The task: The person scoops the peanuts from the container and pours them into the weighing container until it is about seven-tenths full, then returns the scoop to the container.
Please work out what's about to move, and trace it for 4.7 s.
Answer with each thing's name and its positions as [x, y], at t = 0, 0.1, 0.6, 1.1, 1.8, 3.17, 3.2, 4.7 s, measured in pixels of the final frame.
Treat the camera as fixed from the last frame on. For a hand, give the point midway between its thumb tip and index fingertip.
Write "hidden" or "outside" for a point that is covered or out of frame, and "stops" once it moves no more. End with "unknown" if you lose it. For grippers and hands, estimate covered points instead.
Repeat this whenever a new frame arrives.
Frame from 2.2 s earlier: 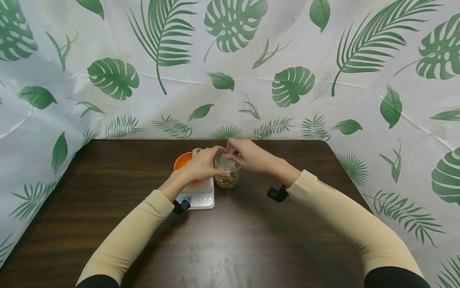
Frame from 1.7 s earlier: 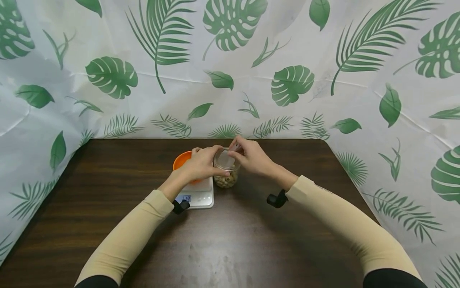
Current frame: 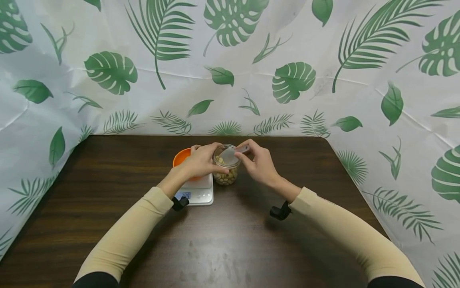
translucent plastic scoop: [231, 155] [230, 155] [234, 152] [234, 151] [236, 149] [239, 149] [238, 149] [231, 145]
scoopful of peanuts: [221, 160] [220, 160] [222, 156] [223, 154] [226, 151] [227, 148] [227, 148] [219, 145]
left hand: [234, 158] [234, 158] [234, 159] [234, 158] [234, 156] [237, 151] [237, 151] [210, 156]
right hand: [244, 150] [243, 151] [251, 146] [253, 146] [258, 145] [262, 146] [262, 146] [255, 140]

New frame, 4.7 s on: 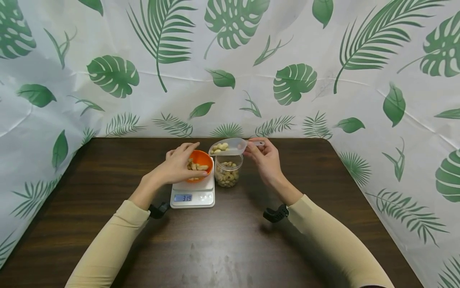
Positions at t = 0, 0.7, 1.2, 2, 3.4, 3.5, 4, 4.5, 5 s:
translucent plastic scoop: [232, 146] [228, 147] [224, 149] [225, 143] [234, 150] [233, 151] [233, 154] [231, 158] [229, 161]
scoopful of peanuts: [220, 147] [215, 150] [211, 152] [198, 166] hidden hidden hidden hidden hidden
left hand: [212, 157] [207, 159] [203, 163] [203, 163] [221, 155] [225, 156] [232, 158] stops
right hand: [256, 142] [251, 142] [244, 143] [246, 137] [247, 141] [245, 143] [241, 149] [236, 154] [234, 157]

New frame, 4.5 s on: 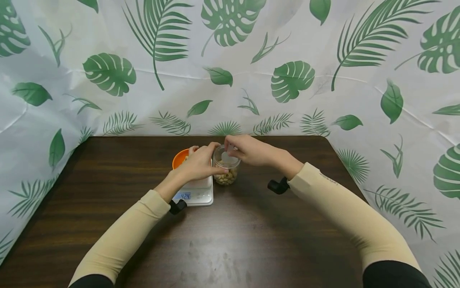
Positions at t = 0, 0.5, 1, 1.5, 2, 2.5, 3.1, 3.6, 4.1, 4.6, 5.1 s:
translucent plastic scoop: [229, 156] [227, 159] [229, 158] [230, 157] [229, 156] [226, 155] [225, 153] [229, 150] [232, 149] stops
scoopful of peanuts: hidden hidden hidden hidden hidden hidden [222, 161] [222, 157] [222, 156] [222, 156] [224, 152]
right hand: [234, 153] [232, 156] [234, 153] [234, 152] [232, 150] [230, 150] [234, 145] [245, 140] [252, 140] [253, 142] [259, 142]

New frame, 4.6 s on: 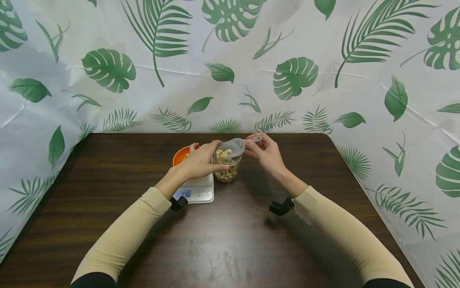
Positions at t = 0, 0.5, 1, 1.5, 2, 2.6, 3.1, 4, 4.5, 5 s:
translucent plastic scoop: [234, 147] [236, 146] [239, 145] [240, 143] [237, 142] [226, 144] [224, 144] [226, 140] [234, 139] [238, 141]
scoopful of peanuts: [224, 154] [225, 150] [227, 148] [227, 146] [223, 144] [213, 148] [211, 149] [197, 161] stops
left hand: [234, 154] [233, 153] [234, 152] [231, 152] [218, 153] [206, 156] [200, 160] stops
right hand: [255, 140] [261, 139] [262, 140] [264, 139] [261, 136] [251, 138] [247, 137] [247, 134] [255, 132] [261, 133]

